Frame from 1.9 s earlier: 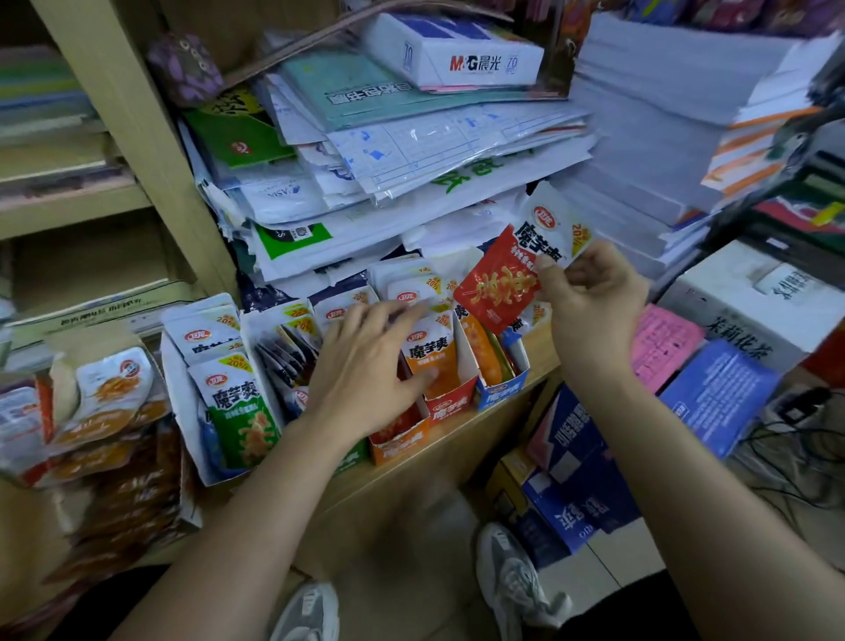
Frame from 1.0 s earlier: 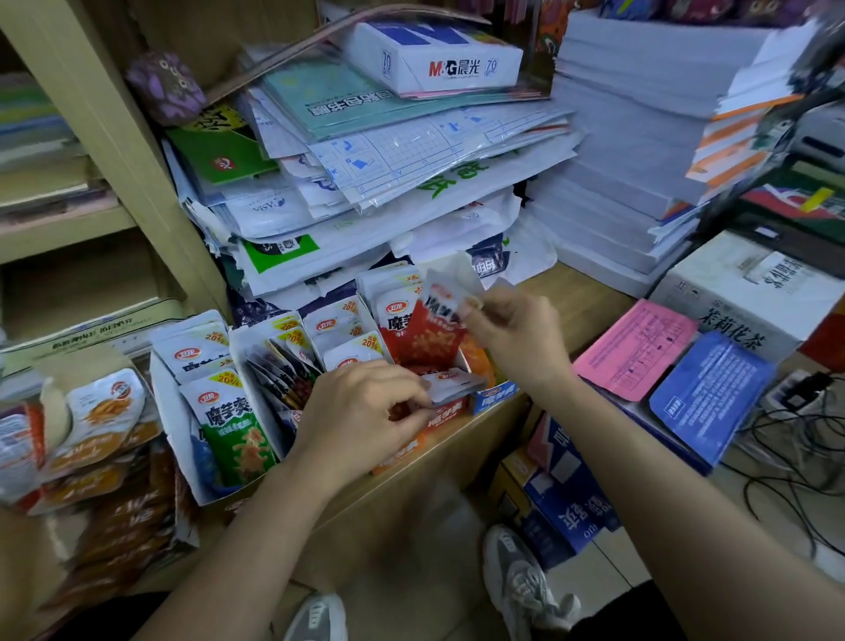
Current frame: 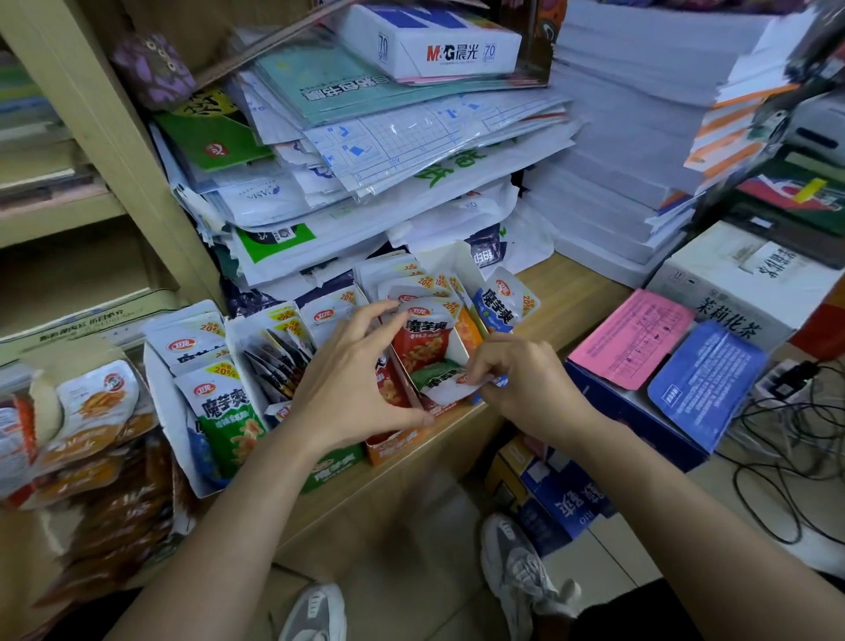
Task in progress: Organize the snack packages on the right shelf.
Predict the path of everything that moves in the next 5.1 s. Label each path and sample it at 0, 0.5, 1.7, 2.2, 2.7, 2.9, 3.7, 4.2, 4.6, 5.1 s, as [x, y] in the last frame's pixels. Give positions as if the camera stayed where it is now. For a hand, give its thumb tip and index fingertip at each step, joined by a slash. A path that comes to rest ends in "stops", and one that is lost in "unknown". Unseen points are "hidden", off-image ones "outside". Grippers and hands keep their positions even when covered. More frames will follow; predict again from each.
orange snack packet: [450, 389] [459, 334] [485, 378] [367, 357] [339, 300] [361, 301] [294, 447] [302, 418] [386, 323] [379, 329]
green snack packet: [433, 375] [424, 330] [437, 380] [300, 355] [117, 334] [110, 325] [156, 293] [250, 336] [287, 345] hidden
left hand: [439, 414]/[409, 302] [378, 339]/[404, 306] [421, 335]/[421, 291] [342, 373]/[329, 343] [92, 339]/[78, 331] [89, 337]/[71, 330] [123, 306]/[108, 279] [222, 320]/[212, 359] [257, 330]/[276, 341] [303, 371]/[315, 334]
right hand: [477, 385]/[470, 384] [499, 309]/[501, 319] [504, 322]/[491, 315] [368, 382]/[365, 348] [326, 324]/[332, 334] [349, 318]/[361, 329] [311, 434]/[282, 418] [318, 413]/[294, 401] [384, 328]/[376, 339] [378, 327]/[372, 343]

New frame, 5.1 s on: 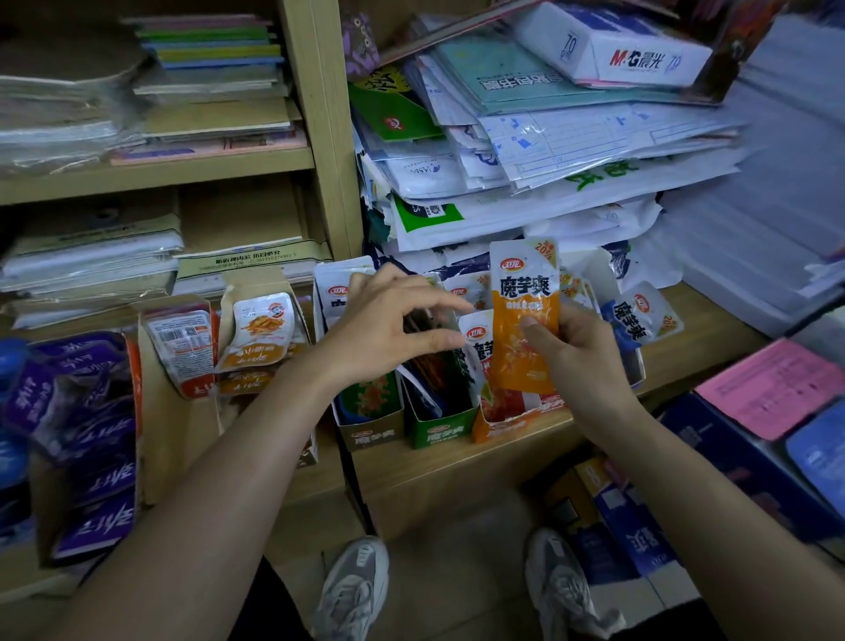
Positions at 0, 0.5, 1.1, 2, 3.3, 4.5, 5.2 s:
orange snack packet: [524, 315] [569, 307] [692, 285] [608, 307] [580, 313] [599, 301] [564, 324]
red snack packet: [491, 370] [491, 370] [491, 370] [491, 370] [490, 374] [471, 339] [473, 331]
left hand: [467, 336]/[475, 306] [468, 313]/[464, 317] [536, 315]/[538, 281] [495, 362]/[489, 307] [489, 330]/[484, 315] [433, 295]/[438, 287] [451, 281]/[448, 287]
right hand: [528, 313]/[517, 327] [571, 307]/[565, 318] [691, 290]/[689, 301] [613, 306]/[610, 322] [593, 313]/[588, 329] [612, 294]/[600, 314] [574, 308]/[555, 313]

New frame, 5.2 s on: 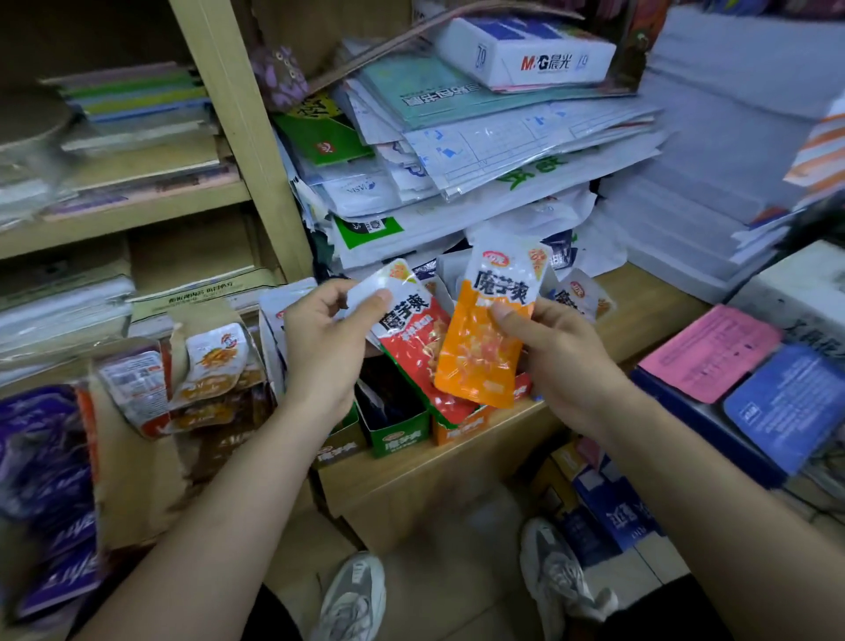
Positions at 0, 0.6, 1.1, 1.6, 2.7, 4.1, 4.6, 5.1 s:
orange snack packet: [491, 320] [562, 299] [558, 308] [554, 304] [460, 336] [454, 388] stops
red snack packet: [412, 337] [520, 265] [525, 274] [521, 257] [401, 304] [451, 305] [526, 265] hidden
bunch of assorted snack packets: hidden [449, 376] [433, 323] [386, 275] [358, 349] [383, 339] [363, 305] [397, 309]
green snack packet: hidden hidden hidden hidden hidden [409, 343] [413, 300] [462, 320]
left hand: [382, 293]/[379, 299] [440, 348]/[436, 321] [418, 275]/[414, 285] [326, 245]/[330, 256] [407, 315]/[400, 314] [422, 333]/[409, 313] [405, 298]/[385, 284] [448, 323]/[426, 294]
right hand: [496, 304]/[483, 311] [567, 286]/[554, 276] [561, 300]/[564, 284] [560, 294]/[561, 270] [467, 324]/[459, 314] [452, 341]/[457, 336] [530, 297]/[523, 301] [468, 347]/[478, 327]

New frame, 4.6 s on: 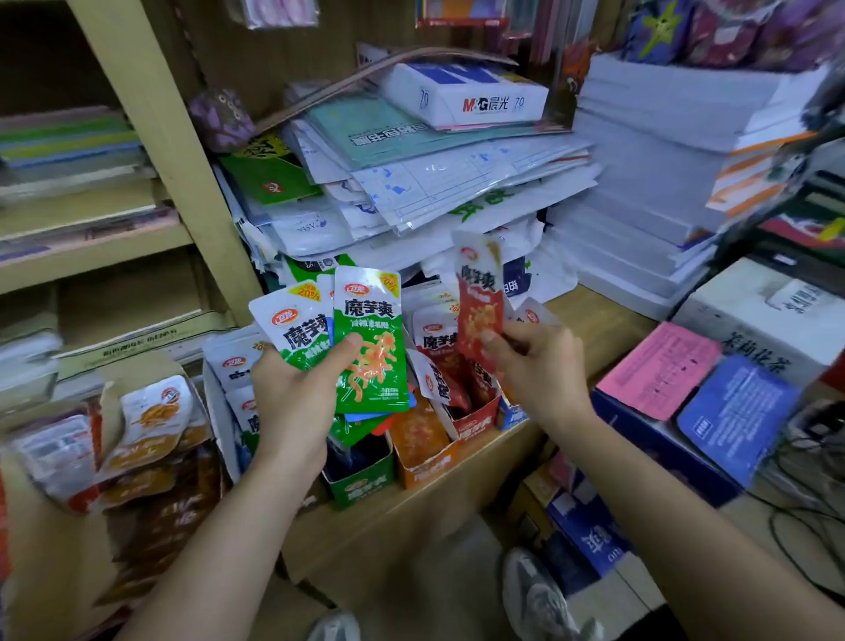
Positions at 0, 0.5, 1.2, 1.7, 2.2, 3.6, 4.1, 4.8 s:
bunch of assorted snack packets: [314, 350] [350, 353] [219, 364] [82, 375] [132, 389] [160, 390] [181, 391] [213, 381]
green snack packet: [368, 340] [418, 360] [336, 306] [311, 285] [353, 337] [322, 357] hidden hidden
blue snack packet: hidden hidden [334, 440] [334, 440] [334, 440] [334, 440] [336, 418] [384, 401]
left hand: [359, 340]/[337, 326] [404, 364]/[381, 335] [260, 354]/[238, 326] [89, 362]/[77, 362] [138, 374]/[143, 372] [164, 376]/[163, 367] [183, 383]/[182, 379] [220, 369]/[215, 364]
right hand: [485, 330]/[479, 334] [425, 388]/[435, 365] [337, 333]/[351, 321] [307, 305]/[322, 299] [357, 347]/[371, 365] [361, 416]/[341, 376] [320, 417]/[333, 384] [390, 345]/[380, 342]

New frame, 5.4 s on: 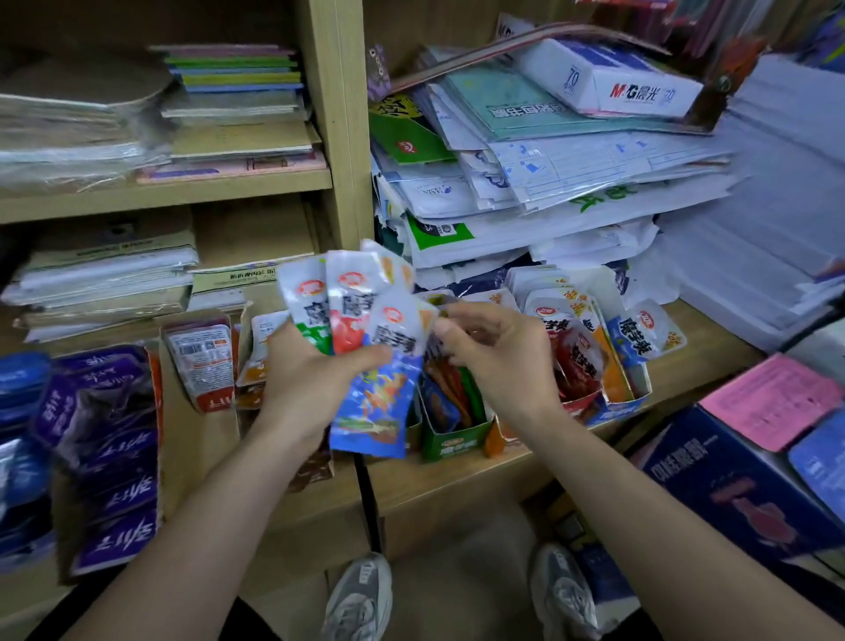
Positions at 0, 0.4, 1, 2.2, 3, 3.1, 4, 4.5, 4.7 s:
bunch of assorted snack packets: [357, 341] [324, 338] [334, 340] [324, 338] [291, 335] [299, 336] [345, 318] [307, 323] [306, 319]
blue snack packet: [383, 374] [344, 365] [353, 364] [346, 406] [309, 406] [316, 410] [372, 395] [324, 401] [322, 400]
blue and orange snack packets: [446, 394] [432, 379] [458, 346] [336, 337] [302, 332] [308, 334] [364, 320] [317, 324] [315, 319]
red snack packet: hidden hidden [431, 388] [431, 388] [453, 347] [481, 316] [581, 349] hidden hidden
left hand: [390, 358]/[370, 324] [352, 343]/[322, 314] [363, 341]/[334, 315] [347, 324]/[326, 329] [308, 319]/[286, 314] [317, 320]/[293, 312] [370, 305]/[337, 291] [324, 308]/[297, 297] [325, 307]/[299, 293]
right hand: [441, 325]/[442, 320] [430, 385]/[443, 357] [488, 334]/[491, 342] [472, 338]/[468, 322] [468, 327]/[473, 337] [499, 303]/[507, 317] [510, 404]/[511, 377] [456, 357]/[444, 303] [454, 357]/[441, 322]

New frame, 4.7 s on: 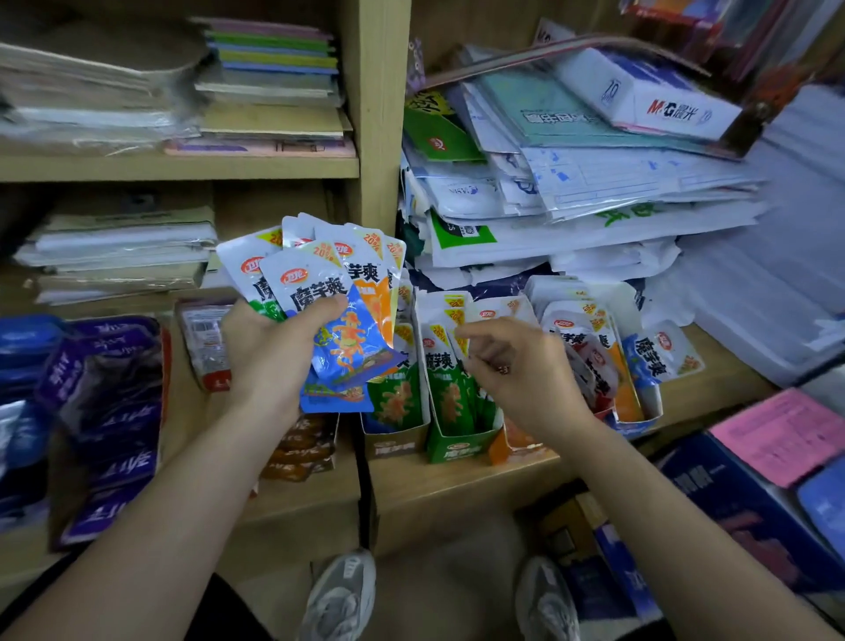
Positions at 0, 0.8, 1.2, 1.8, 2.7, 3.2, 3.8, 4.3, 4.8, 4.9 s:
bunch of assorted snack packets: [325, 308] [279, 290] [273, 294] [296, 302] [509, 339] [583, 330] [607, 314] [694, 325] [691, 333] [686, 334]
blue snack packet: [335, 391] [304, 374] [295, 380] [308, 387] hidden hidden hidden hidden hidden hidden
blue and orange snack packets: [335, 308] [293, 294] [286, 297] [305, 306] [499, 325] [572, 324] [589, 309] [674, 317] [672, 324] [666, 326]
green snack packet: [395, 383] [395, 383] [391, 365] [452, 348] [469, 377] [477, 392] stops
orange snack packet: hidden hidden hidden [399, 388] [399, 388] [399, 388] [404, 344] [583, 294] [573, 375] [597, 385]
left hand: [345, 298]/[320, 281] [304, 281]/[276, 268] [300, 288]/[270, 270] [315, 295]/[287, 274] [493, 317]/[489, 299] [387, 346]/[390, 304] [376, 284]/[382, 274] [476, 238]/[482, 216] [520, 313]/[533, 305] [524, 303]/[540, 295]
right hand: [469, 360]/[459, 324] [415, 355]/[422, 315] [415, 320]/[421, 324] [487, 312]/[495, 321] [507, 353]/[494, 332] [570, 350]/[566, 332] [578, 332]/[593, 321] [654, 336]/[675, 325] [662, 347]/[680, 333] [657, 346]/[676, 334]

